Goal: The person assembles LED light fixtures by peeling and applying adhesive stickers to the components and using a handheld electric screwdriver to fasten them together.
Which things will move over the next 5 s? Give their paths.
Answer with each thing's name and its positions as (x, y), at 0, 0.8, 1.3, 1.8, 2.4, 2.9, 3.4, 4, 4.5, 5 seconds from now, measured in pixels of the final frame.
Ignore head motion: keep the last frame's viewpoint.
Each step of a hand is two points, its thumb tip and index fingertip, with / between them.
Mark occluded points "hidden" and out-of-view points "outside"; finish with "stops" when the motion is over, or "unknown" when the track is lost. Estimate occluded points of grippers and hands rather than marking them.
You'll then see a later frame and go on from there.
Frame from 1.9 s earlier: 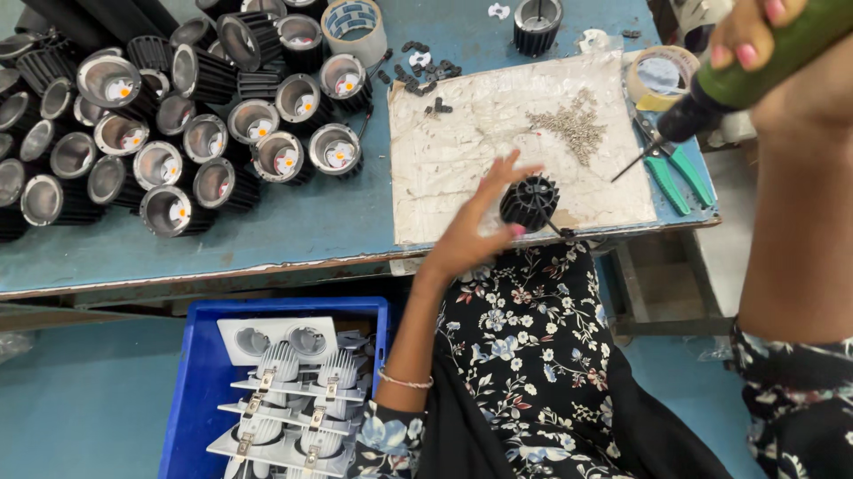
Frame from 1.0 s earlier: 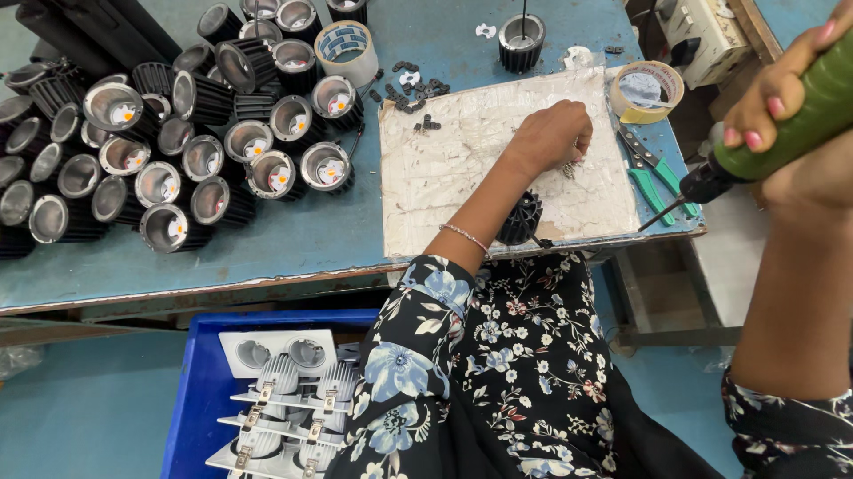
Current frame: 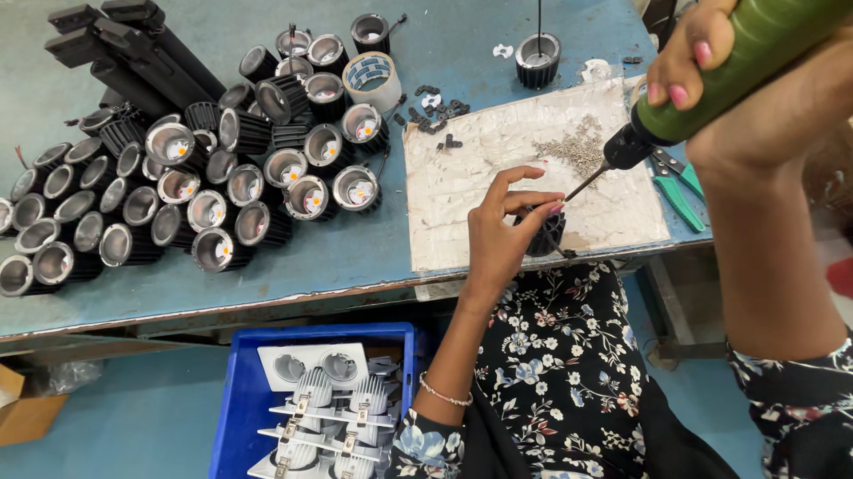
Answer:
green electric screwdriver: (720, 77) (694, 86) (684, 82) (715, 93) (687, 109) (663, 97) (631, 89) (606, 94) (599, 94) (593, 94)
left hand: (554, 202)/(541, 174) (558, 208)/(533, 186) (536, 252)/(519, 152) (551, 254)/(526, 160) (556, 238)/(526, 190) (536, 214)/(536, 204) (536, 213)/(535, 205) (534, 215)/(530, 205) (546, 247)/(531, 203) (545, 246)/(529, 207)
right hand: outside/(727, 84) (839, 61)/(706, 96) (842, 24)/(705, 73) outside/(734, 64) (816, 59)/(695, 79) (770, 64)/(667, 75) (725, 72)/(636, 72) (678, 80)/(603, 84) (671, 80)/(596, 95) (666, 79)/(590, 89)

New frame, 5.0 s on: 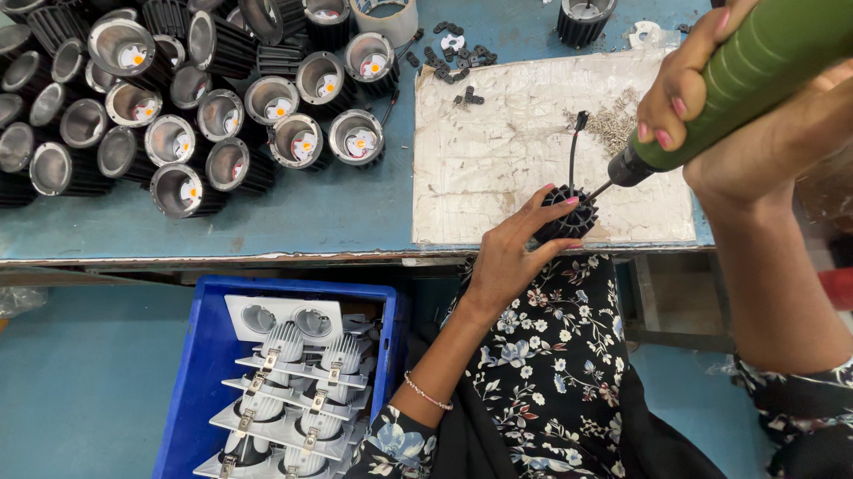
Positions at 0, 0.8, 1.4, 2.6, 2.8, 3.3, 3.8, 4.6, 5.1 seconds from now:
green electric screwdriver: (726, 87) (726, 79) (730, 64) (695, 83) (691, 81) (733, 78) (726, 83) (720, 86) (769, 66)
left hand: (578, 249)/(570, 202) (579, 244)/(571, 199) (584, 243)/(546, 182) (588, 244)/(558, 181) (588, 244)/(557, 183) (590, 241)/(559, 179) stops
right hand: outside/(707, 77) outside/(701, 82) outside/(718, 57) (656, 40)/(667, 66) (650, 37)/(661, 55) (753, 13)/(739, 46) (739, 30)/(734, 49) (705, 44)/(709, 66) outside/(824, 28)

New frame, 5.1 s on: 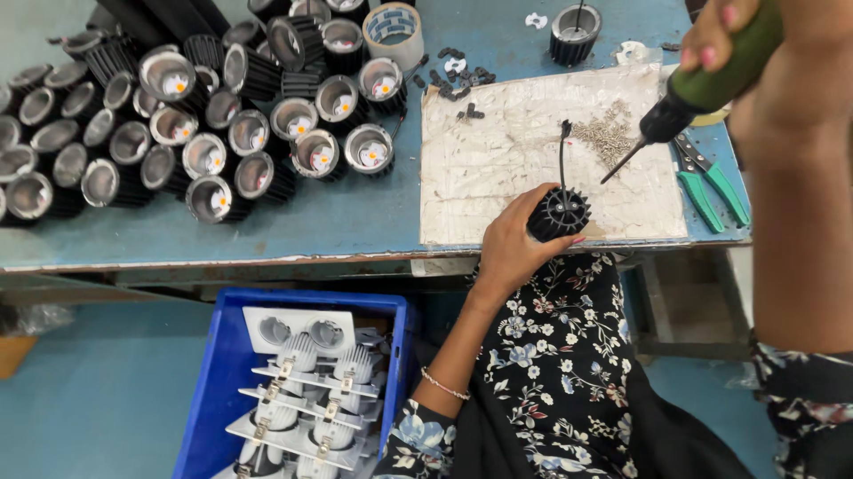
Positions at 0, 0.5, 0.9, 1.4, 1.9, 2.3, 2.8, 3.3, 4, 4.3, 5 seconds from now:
green electric screwdriver: (720, 73) (823, 44) (823, 44) (823, 44) (823, 44) (823, 44) (823, 44) hidden hidden hidden hidden
black finned LED housing with wire: (558, 216) (492, 206) (344, 79) (317, 93) (352, 102) stops
black finned LED housing with wire: (574, 35) (574, 35) (574, 35) (574, 35) (574, 35) (574, 35) (593, 47) (576, 200) (609, 282) (624, 294) (614, 241)
left hand: (583, 239)/(554, 183) (486, 197)/(490, 168) (375, 104)/(332, 57) (344, 125)/(302, 49) (371, 138)/(342, 65) (465, 44)/outside (617, 60)/(579, 23) (549, 194)/(545, 165) (635, 311)/(614, 281) (648, 330)/(633, 297) (621, 274)/(620, 192)
right hand: outside/(753, 39) (595, 180)/(622, 157) (579, 191)/(599, 170) (584, 193)/(597, 179) (581, 194)/(590, 185) (577, 193)/(585, 185) (584, 196)/(590, 191) (615, 216)/(608, 199) (671, 306)/(668, 276) (672, 330)/(660, 300) (625, 236)/(634, 219)

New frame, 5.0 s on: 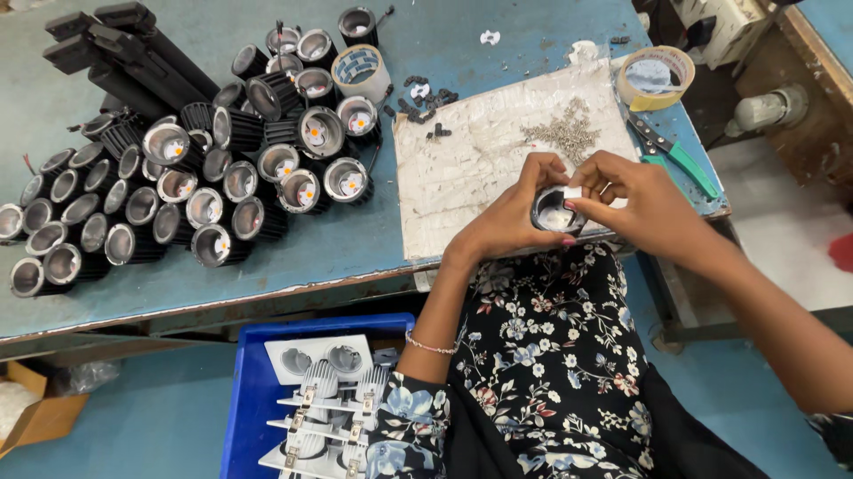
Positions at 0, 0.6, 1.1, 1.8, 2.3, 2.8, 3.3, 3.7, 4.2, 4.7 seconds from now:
black finned LED housing with wire: (558, 213) (542, 217) (535, 228) (534, 214) (526, 195) (519, 192) (522, 195) (525, 193) stops
left hand: (577, 244)/(562, 166) (556, 252)/(537, 188) (551, 225)/(526, 200) (538, 205)/(532, 196) (534, 185)/(533, 180) (527, 184)/(521, 179) (535, 180)/(529, 177) (533, 180)/(529, 179) (530, 183)/(531, 179) (535, 185)/(535, 182)
right hand: (571, 206)/(579, 189) (568, 211)/(565, 193) (548, 209)/(557, 203) (533, 253)/(547, 193) (551, 185)/(544, 149) (548, 175)/(546, 164) (548, 178)/(547, 168) (553, 175)/(550, 177) (552, 177)/(545, 164) (680, 81)/(689, 72)

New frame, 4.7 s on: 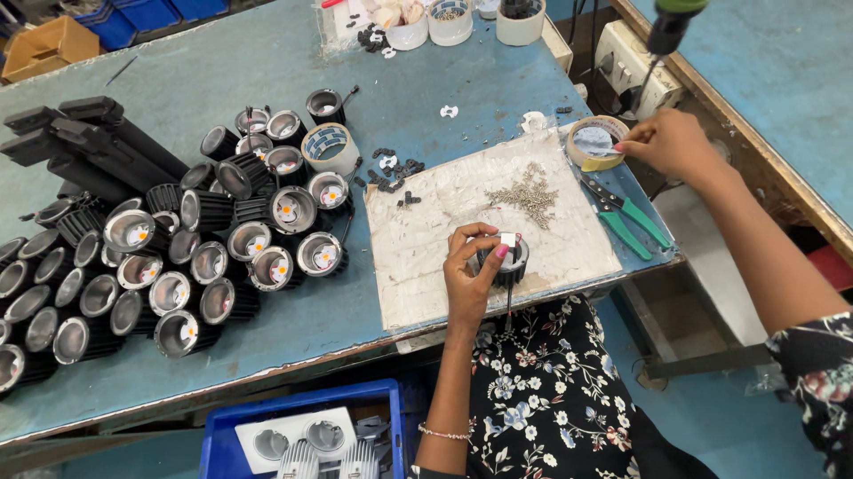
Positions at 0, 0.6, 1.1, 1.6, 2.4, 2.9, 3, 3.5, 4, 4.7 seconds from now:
thin metal paste spatula: (609, 152) (606, 137) (605, 135) (609, 134) (614, 132) (616, 141) (614, 139) (617, 134) (624, 139) (541, 214)
right hand: (620, 149)/(627, 141) (613, 137)/(620, 131) (621, 129)/(605, 126) (631, 133)/(609, 129) (622, 125)/(612, 120) (631, 129)/(618, 127) (630, 129)/(622, 126) (631, 126)/(626, 128) (645, 124)/(641, 123) (568, 214)/(559, 204)

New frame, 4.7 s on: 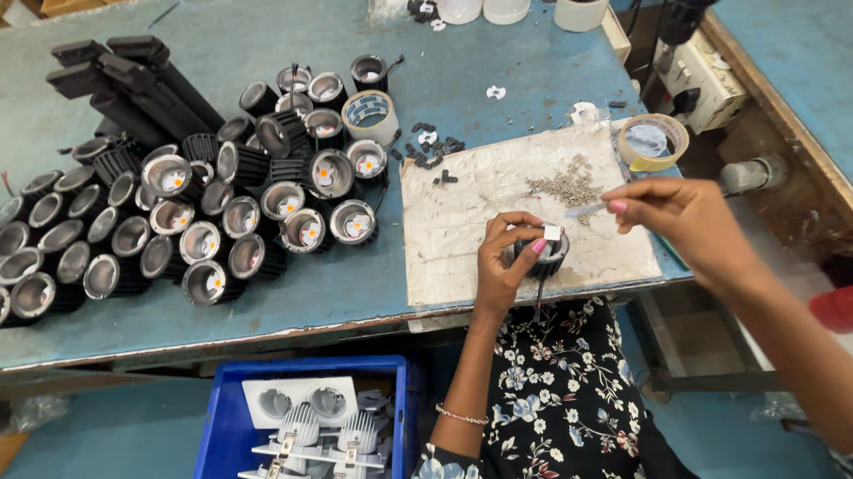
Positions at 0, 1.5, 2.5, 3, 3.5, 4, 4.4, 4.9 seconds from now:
thin metal paste spatula: (589, 209) (571, 223) (558, 222) (567, 232) (574, 229) (571, 219) (576, 217) (566, 215)
right hand: (619, 211)/(609, 200) (602, 226)/(593, 213) (592, 225)/(580, 218) (611, 252)/(587, 242) (608, 237)/(599, 229) (601, 226)/(595, 217) stops

